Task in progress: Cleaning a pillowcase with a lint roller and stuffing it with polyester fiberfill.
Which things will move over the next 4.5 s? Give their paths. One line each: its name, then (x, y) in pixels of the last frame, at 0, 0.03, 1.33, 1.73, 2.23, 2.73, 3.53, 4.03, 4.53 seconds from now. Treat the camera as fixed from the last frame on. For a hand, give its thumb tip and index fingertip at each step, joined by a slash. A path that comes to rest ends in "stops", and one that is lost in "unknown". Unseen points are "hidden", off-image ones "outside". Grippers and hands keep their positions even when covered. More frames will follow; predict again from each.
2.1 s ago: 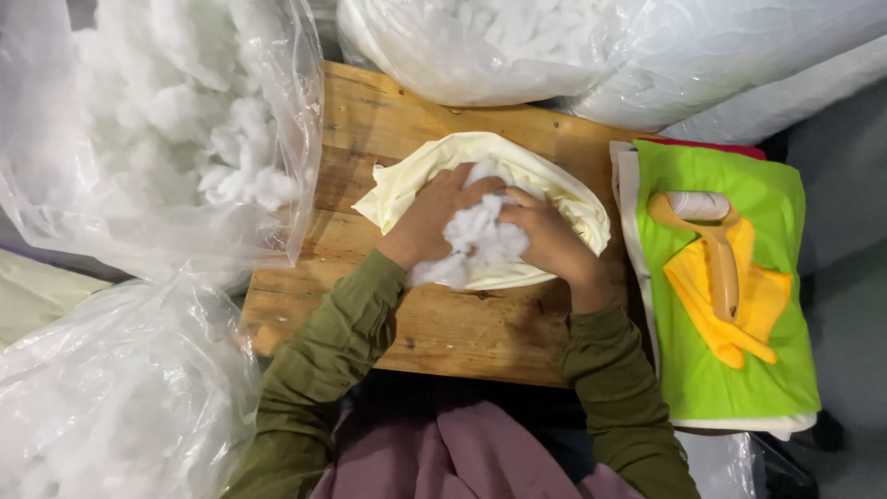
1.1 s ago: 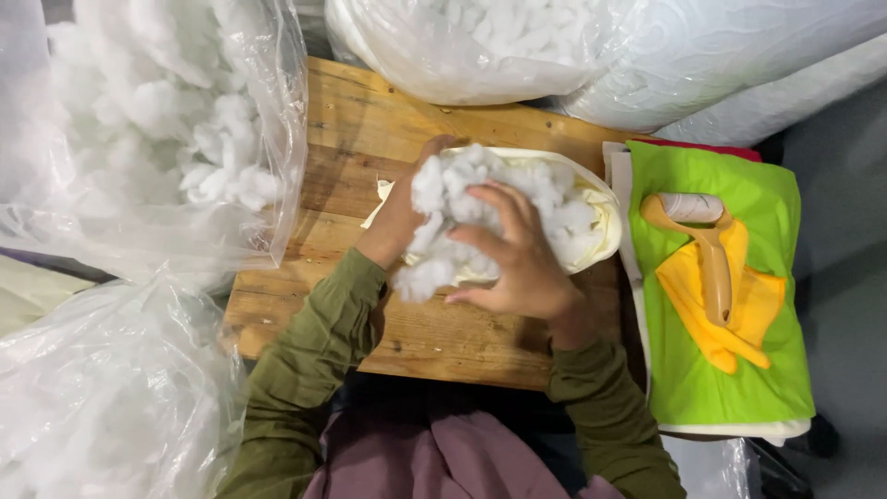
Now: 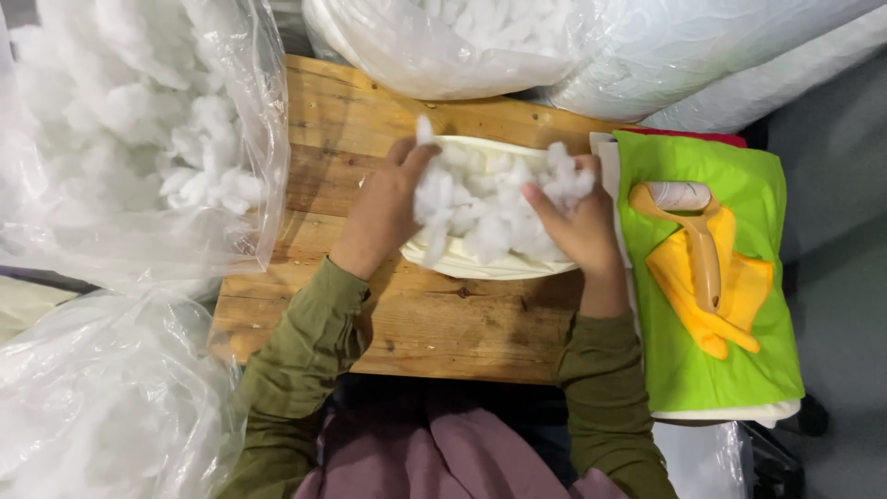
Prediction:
cream pillowcase: (493, 215) (493, 215) (511, 203) (503, 194) (525, 163) (542, 175) (598, 182) (669, 52) (640, 48)
clump of white fiberfill: (492, 205) (492, 202) (500, 201) (492, 193) (499, 180) (517, 208) (528, 212) (536, 181) (524, 136)
left hand: (416, 215)/(442, 153) (421, 211)/(438, 144) (421, 174)/(386, 183) (398, 138)/(399, 157) (381, 139)/(384, 132) (406, 177)/(407, 166) (379, 198)/(411, 146) (391, 163)/(428, 109) (367, 94)/(358, 39)
right hand: (526, 189)/(567, 168) (535, 193)/(572, 173) (622, 175)/(616, 179) (587, 181)/(575, 183) (629, 181)/(615, 158) (611, 209)/(602, 194) (632, 276)/(635, 213) (676, 203)/(651, 164) (725, 193)/(709, 171)

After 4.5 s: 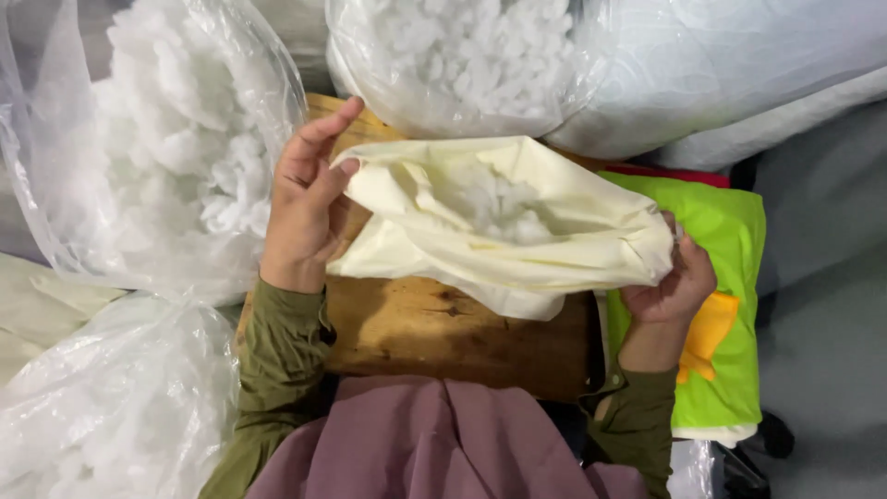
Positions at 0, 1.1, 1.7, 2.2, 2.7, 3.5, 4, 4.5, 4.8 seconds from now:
cream pillowcase: (502, 229) (500, 237) (503, 238) (486, 247) (477, 240) (483, 249) (473, 249) (483, 246) (485, 244)
clump of white fiberfill: (492, 202) (488, 233) (477, 238) (486, 253) (474, 260) (494, 248) (475, 256) (477, 240) (477, 240)
left hand: (366, 174)/(361, 134) (435, 221)/(405, 169) (421, 263)/(434, 180) (460, 252)/(468, 244) (431, 263)/(429, 264) (436, 305)/(460, 251) (451, 267)/(472, 215) (451, 278)/(458, 198) (425, 196)/(419, 156)
right hand: (669, 248)/(660, 227) (610, 233)/(642, 215) (476, 257)/(464, 231) (482, 285)/(468, 264) (490, 282)/(486, 246) (530, 268)/(525, 213) (494, 272)/(483, 249) (506, 278)/(499, 217) (454, 110)/(438, 62)

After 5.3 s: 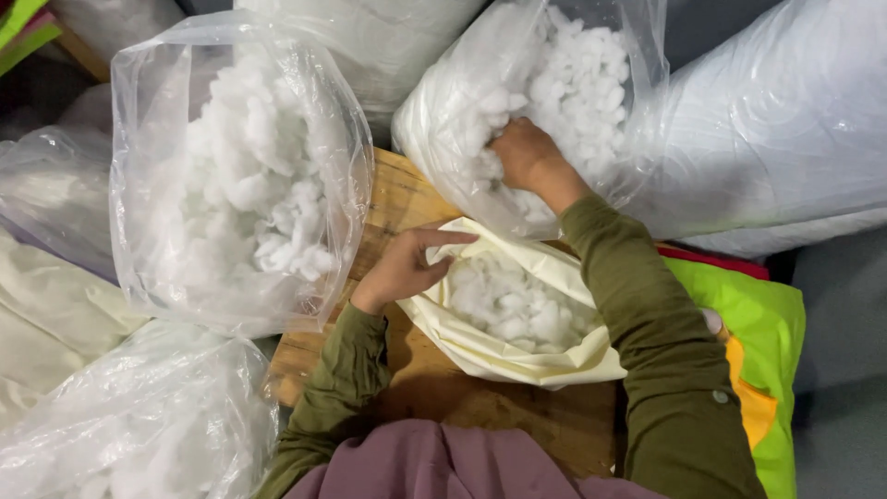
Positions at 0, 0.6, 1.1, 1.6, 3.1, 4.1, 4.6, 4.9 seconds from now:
cream pillowcase: (513, 305) (511, 309) (508, 300) (508, 300) (508, 300) (533, 322) (534, 308) (532, 321)
clump of white fiberfill: (499, 118) (684, 102) (529, 306) (508, 308) (531, 293) (547, 322) (535, 309) (533, 307)
left hand: (451, 261)/(479, 239) (453, 266)/(444, 205) (511, 328)/(534, 288) (493, 351)/(514, 296) (543, 348)/(574, 301) (492, 320)/(499, 301) (453, 297)/(450, 284) (431, 294)/(427, 261)
right hand: (499, 179)/(491, 152) (626, 165)/(643, 162) (522, 331)/(518, 339) (513, 343)/(506, 288) (552, 335)/(543, 322) (626, 340)/(630, 330) (664, 343)/(644, 329) (678, 338)/(647, 319)

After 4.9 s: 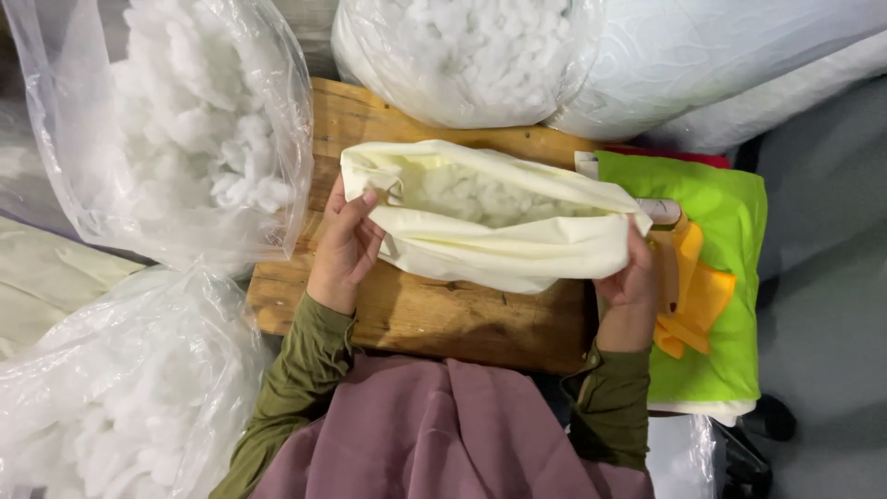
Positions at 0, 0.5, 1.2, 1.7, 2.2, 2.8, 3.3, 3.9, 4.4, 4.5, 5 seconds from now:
cream pillowcase: (491, 215) (494, 218) (490, 221) (473, 234) (471, 232) (429, 218) (454, 203) stops
clump of white fiberfill: (485, 195) (480, 200) (497, 200) (455, 233) (456, 230) (469, 196) (469, 196) (469, 196) (469, 196) (469, 196) hidden
clump of white fiberfill: hidden hidden hidden hidden hidden hidden (178, 113) (267, 120) (197, 138) (198, 146) (472, 184)
left hand: (380, 188)/(375, 160) (340, 173)/(340, 158) (427, 196)/(422, 187) (398, 263)/(398, 187) (387, 234)/(385, 171) (282, 193)/(256, 162) (253, 190)/(213, 150) (245, 200)/(186, 179) (213, 230)/(144, 195) (215, 237)/(139, 192) (442, 293)/(348, 135)
right hand: (629, 209)/(602, 200) (650, 208)/(605, 203) (500, 261)/(504, 224) (478, 268)/(473, 233) (468, 279)/(456, 254) (392, 257)/(384, 237) (180, 124)/(159, 81) (247, 199)/(263, 174) (205, 184)/(216, 154) (212, 177)/(229, 143) (435, 216)/(447, 186)

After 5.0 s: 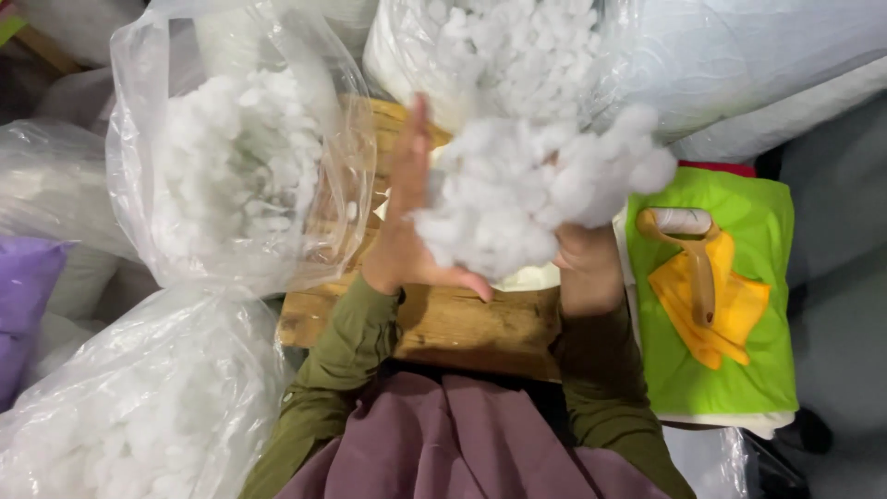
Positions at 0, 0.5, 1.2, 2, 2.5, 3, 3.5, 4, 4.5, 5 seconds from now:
cream pillowcase: (516, 270) (516, 270) (516, 270) (516, 270) (516, 270) (516, 270) (516, 270) (522, 199) (522, 198) (513, 195)
clump of white fiberfill: (527, 187) (522, 202) (508, 189) (498, 180) (517, 204) (506, 200) (529, 199) (522, 192) (522, 192) (522, 170)
left hand: (500, 298)/(422, 137) (500, 230)/(499, 201) (494, 206)/(490, 177) (497, 168)/(497, 154) (518, 251)/(525, 174) (494, 219)/(497, 178) (514, 227)/(536, 177) (493, 197)/(490, 143) (458, 191)/(454, 137) (412, 147)/(396, 100)
right hand: (480, 222)/(493, 192) (516, 216)/(523, 202) (532, 227)/(580, 178) (495, 213)/(495, 201) (509, 220)/(522, 177) (505, 218)/(509, 191) (556, 203)/(552, 192) (560, 180)/(577, 167) (596, 183)/(609, 175) (646, 170)/(658, 138)

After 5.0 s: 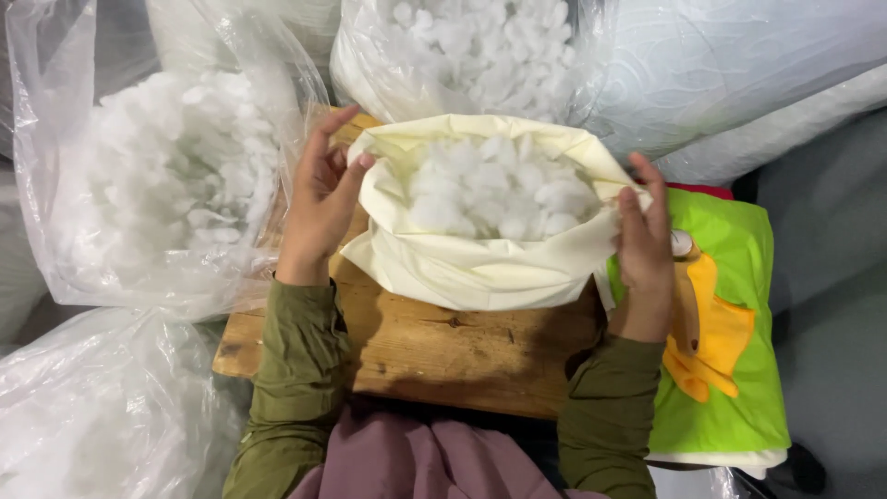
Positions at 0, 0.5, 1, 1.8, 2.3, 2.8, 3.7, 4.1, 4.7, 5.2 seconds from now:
cream pillowcase: (488, 215) (492, 207) (483, 224) (483, 224) (482, 230) (494, 230) (478, 192) (474, 176) (460, 183) (460, 183)
clump of white fiberfill: (496, 187) (495, 198) (491, 206) (484, 228) (491, 221) (492, 219) (492, 204) (492, 204) (492, 204) hidden
clump of white fiberfill: hidden hidden hidden hidden hidden hidden (498, 39) (498, 56) outside (576, 111)
left hand: (375, 160)/(358, 107) (377, 154)/(395, 134) (464, 233)/(467, 211) (467, 245)/(471, 191) (386, 169)/(369, 117) (422, 193)/(433, 173) (435, 135)/(438, 100) (451, 118)/(458, 85) (455, 108)/(426, 15) (542, 267)/(491, 112)
right hand: (629, 193)/(641, 159) (617, 198)/(607, 180) (521, 238)/(511, 219) (511, 230)/(511, 198) (472, 292)/(465, 287) (470, 252)/(474, 212) (489, 124)/(494, 34) (522, 99)/(505, 62) outside (583, 132)/(604, 91)

